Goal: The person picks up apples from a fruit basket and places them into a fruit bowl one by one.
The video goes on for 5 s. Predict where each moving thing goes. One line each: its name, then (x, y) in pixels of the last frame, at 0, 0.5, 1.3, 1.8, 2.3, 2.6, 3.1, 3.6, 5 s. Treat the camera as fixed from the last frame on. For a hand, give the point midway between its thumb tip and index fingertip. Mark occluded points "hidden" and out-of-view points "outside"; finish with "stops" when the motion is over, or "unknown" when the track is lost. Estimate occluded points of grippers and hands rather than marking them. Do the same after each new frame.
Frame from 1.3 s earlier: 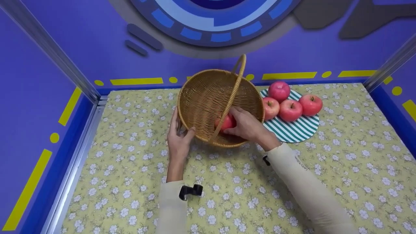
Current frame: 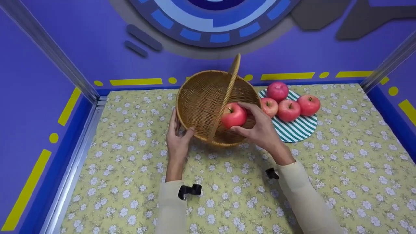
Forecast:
red apple: (233, 116) (250, 115) (275, 112) (287, 112) (289, 114) (289, 117) (288, 119) (285, 125) (285, 128)
right hand: (237, 119) (256, 117) (281, 116) (293, 116) (295, 118) (294, 120) (293, 122) (289, 125) (290, 130)

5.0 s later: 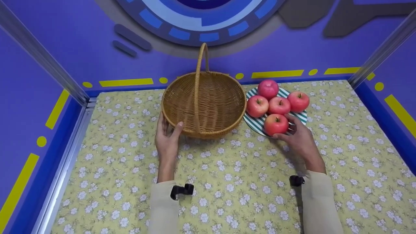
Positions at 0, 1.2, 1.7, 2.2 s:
left hand: (174, 118) (174, 119) (170, 116) (178, 98)
right hand: (280, 127) (284, 127) (293, 116) (293, 107)

